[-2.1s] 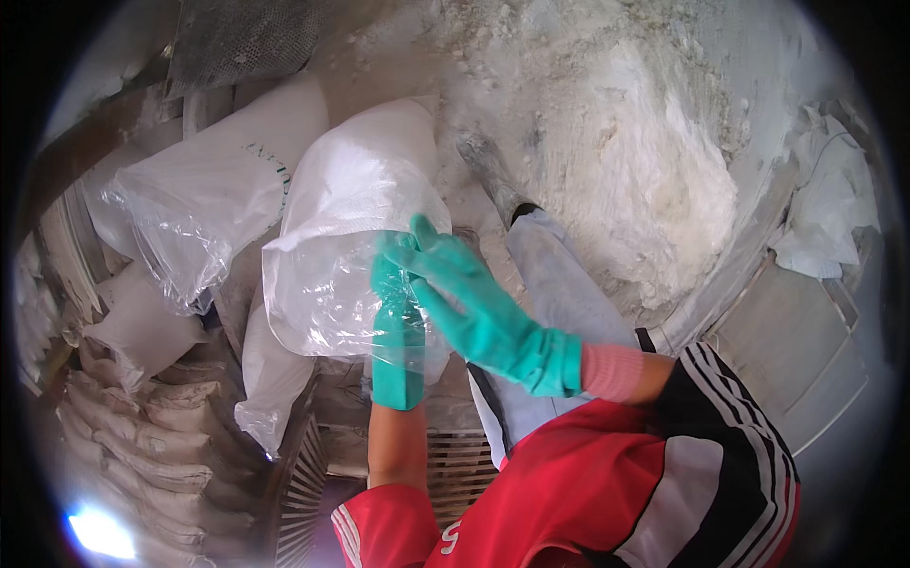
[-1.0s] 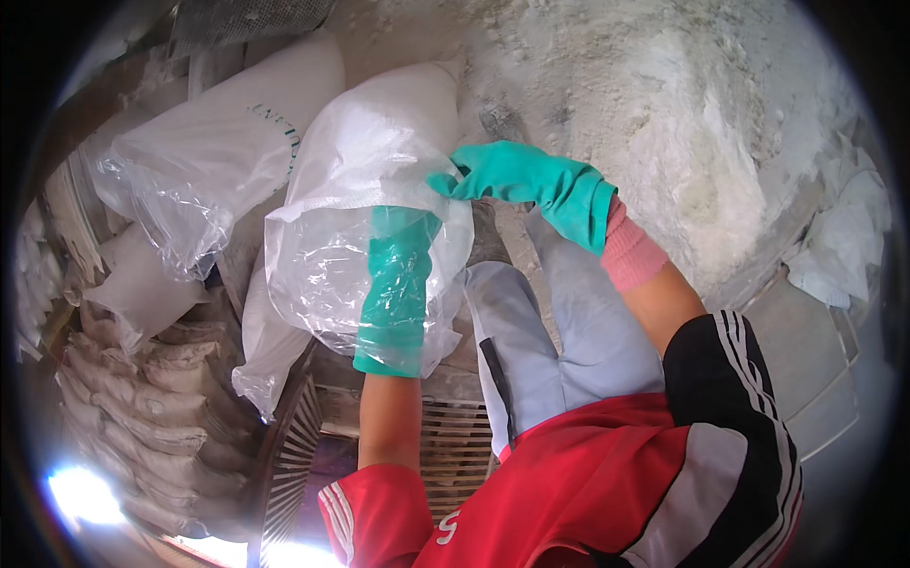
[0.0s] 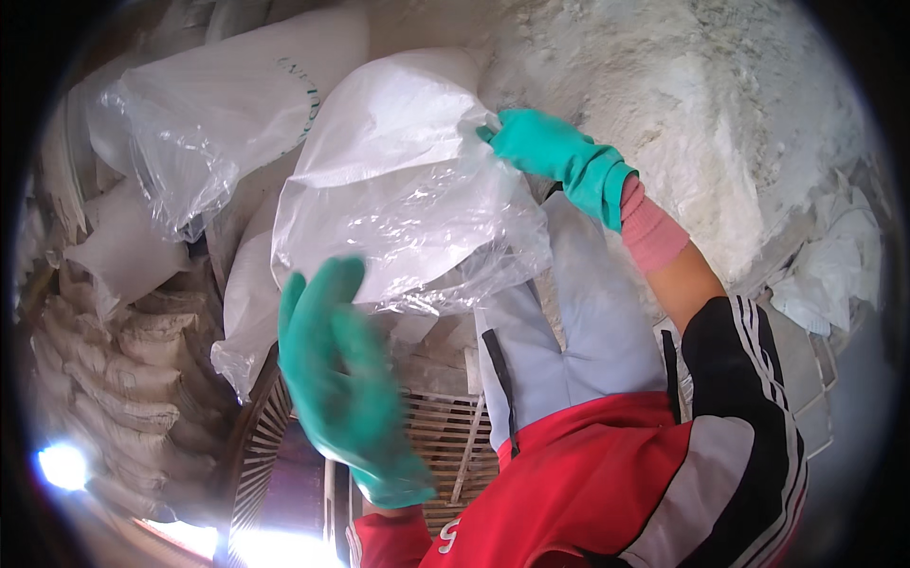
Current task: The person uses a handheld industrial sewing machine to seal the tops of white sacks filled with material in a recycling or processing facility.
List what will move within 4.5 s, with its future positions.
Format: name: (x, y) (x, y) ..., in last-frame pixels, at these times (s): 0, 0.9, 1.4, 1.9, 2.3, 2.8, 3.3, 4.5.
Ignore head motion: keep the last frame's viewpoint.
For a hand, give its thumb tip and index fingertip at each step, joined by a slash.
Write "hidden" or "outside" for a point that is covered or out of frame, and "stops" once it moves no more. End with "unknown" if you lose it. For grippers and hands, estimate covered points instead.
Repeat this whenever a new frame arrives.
white woven sack with clear plastic liner: (405, 177) (372, 183) (381, 192) (376, 198) (372, 203) (397, 181) (387, 193) (372, 153)
left hand: (378, 277)/(378, 260) (434, 167)/(435, 146) (313, 259)/(254, 267) (332, 291)/(310, 295) (313, 302)/(324, 329) (248, 317)/(273, 292) (306, 258)/(308, 247) (291, 242)/(298, 247)
right hand: (471, 146)/(489, 142) (490, 139)/(489, 137) (468, 124)/(494, 128) (477, 114)/(505, 119) (480, 115)/(499, 119) (474, 108)/(500, 114) (480, 110)/(503, 110) (555, 84)/(555, 67)

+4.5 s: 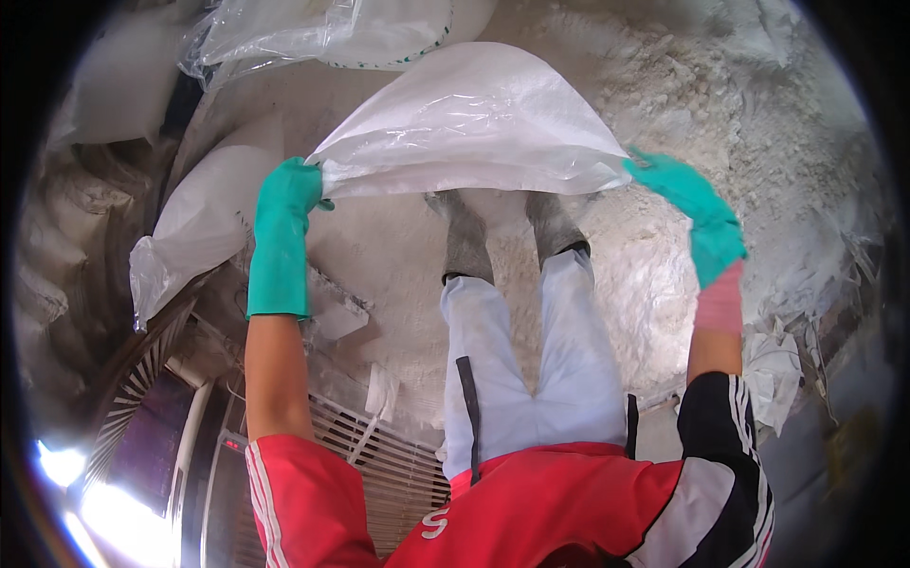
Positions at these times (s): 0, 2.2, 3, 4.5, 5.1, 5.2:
left hand: (314, 161)/(311, 172) (392, 192)/(415, 170) (352, 167)/(353, 148) (428, 170)/(441, 125) (338, 142)/(351, 131) (337, 145)/(350, 134)
right hand: (645, 167)/(641, 155) (517, 228)/(498, 179) (578, 170)/(562, 141) (517, 141)/(509, 139) (592, 142)/(597, 142) (597, 137)/(602, 136)

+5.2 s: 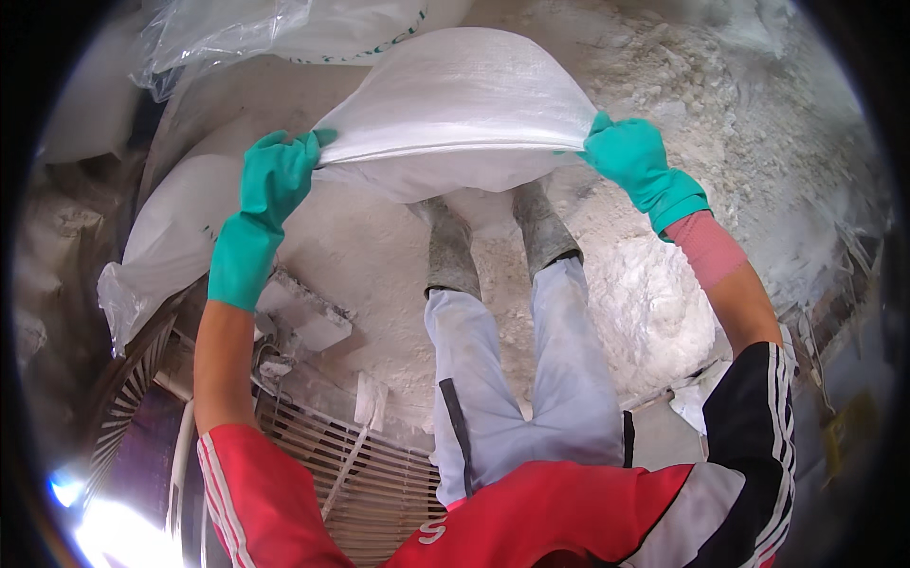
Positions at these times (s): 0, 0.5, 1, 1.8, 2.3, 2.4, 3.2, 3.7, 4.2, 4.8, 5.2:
white woven sack with clear plastic liner: (455, 116) (446, 121) (490, 137) (490, 137) (490, 137) (490, 137) (490, 137) (490, 137) (490, 137) (438, 122) (431, 116)
handheld bag sewing machine: (270, 329) (270, 329) (270, 329) (270, 329) (279, 313) (281, 315) (279, 324) (348, 381) (572, 372) (683, 254) (678, 205)
left hand: (303, 150)/(317, 137) (300, 163)/(295, 140) (359, 369)/(345, 363) (466, 417)/(472, 405) (435, 415)/(442, 404) (425, 420)/(436, 409) (419, 424)/(424, 413) (389, 410)/(391, 400) (346, 326)/(320, 297) (575, 139)/(591, 124) (584, 138)/(592, 130)
right hand: (592, 132)/(597, 131) (587, 143)/(597, 120) (415, 273)/(392, 237) (285, 345)/(284, 339) (288, 352)/(292, 341) (287, 349)/(290, 339) (297, 366)/(299, 357) (341, 445)/(358, 430) (547, 455)/(556, 422) (689, 368)/(691, 341) (708, 338)/(700, 305)

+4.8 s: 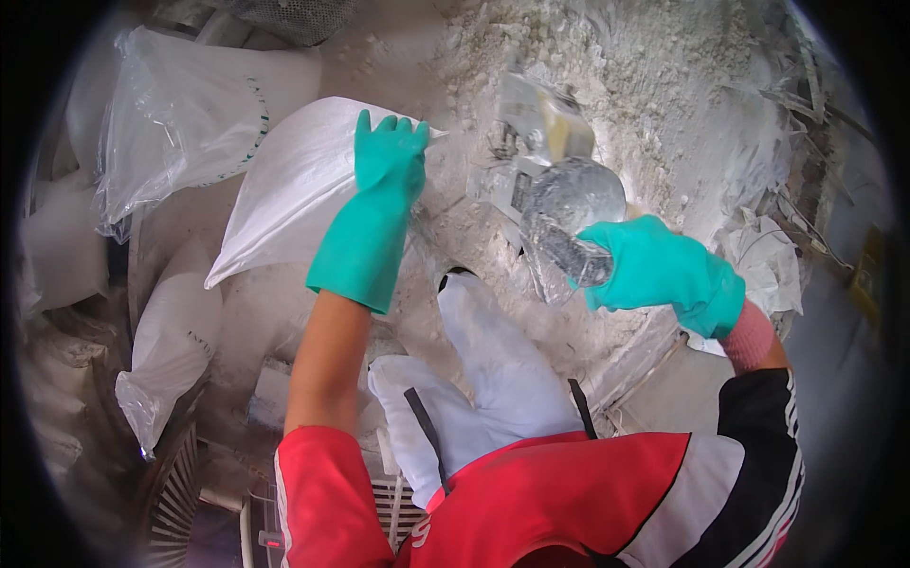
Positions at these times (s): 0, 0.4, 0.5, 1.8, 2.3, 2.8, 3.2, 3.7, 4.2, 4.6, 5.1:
white woven sack with clear plastic liner: (313, 185) (303, 184) (303, 184) (333, 168) (311, 182) (302, 190) (304, 185) (329, 162) (351, 139) (343, 152) (343, 152)
handheld bag sewing machine: (555, 185) (520, 136) (516, 134) (424, 150) (326, 197) (246, 249) (203, 281) (174, 312) (174, 335) (171, 365) (182, 378)
left hand: (412, 144)/(423, 125) (413, 140)/(421, 129) (415, 138)/(422, 128) (256, 222)/(266, 210) (231, 238)/(238, 229) (223, 249)/(231, 242) (226, 247)/(238, 252) (233, 246)/(243, 253) (229, 265)/(236, 266) (255, 354)/(254, 347) (308, 392)/(309, 388)
right hand: (590, 280)/(580, 254) (588, 240)/(566, 215) (588, 237)/(566, 212) (514, 248)/(501, 226) (450, 281)/(441, 248) (379, 318)/(372, 282) (331, 331)/(326, 302) (283, 356)/(291, 332) (271, 389)/(275, 364) (259, 391)/(255, 387) (266, 412)/(250, 411)

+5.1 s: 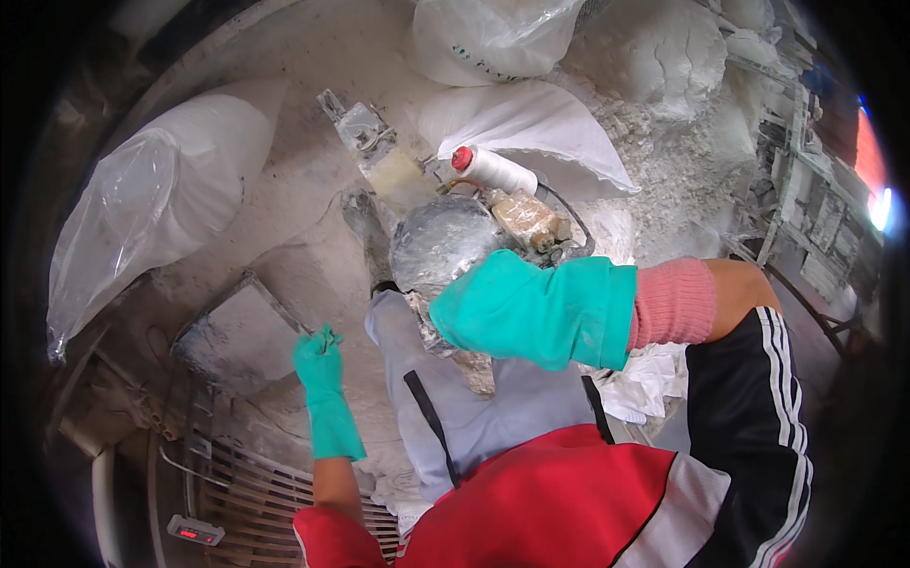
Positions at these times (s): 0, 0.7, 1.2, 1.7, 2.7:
handheld bag sewing machine: (429, 220) (389, 299) (364, 328) (266, 368) (240, 393)
left hand: (327, 334)/(328, 330) (402, 394)/(405, 395) (457, 420)/(462, 424) (450, 433)/(462, 428) (399, 440)/(413, 430)
right hand: (488, 325)/(476, 318) (451, 379)/(443, 376) (407, 384)/(405, 371) (284, 390)/(282, 380) (253, 419)/(252, 406)

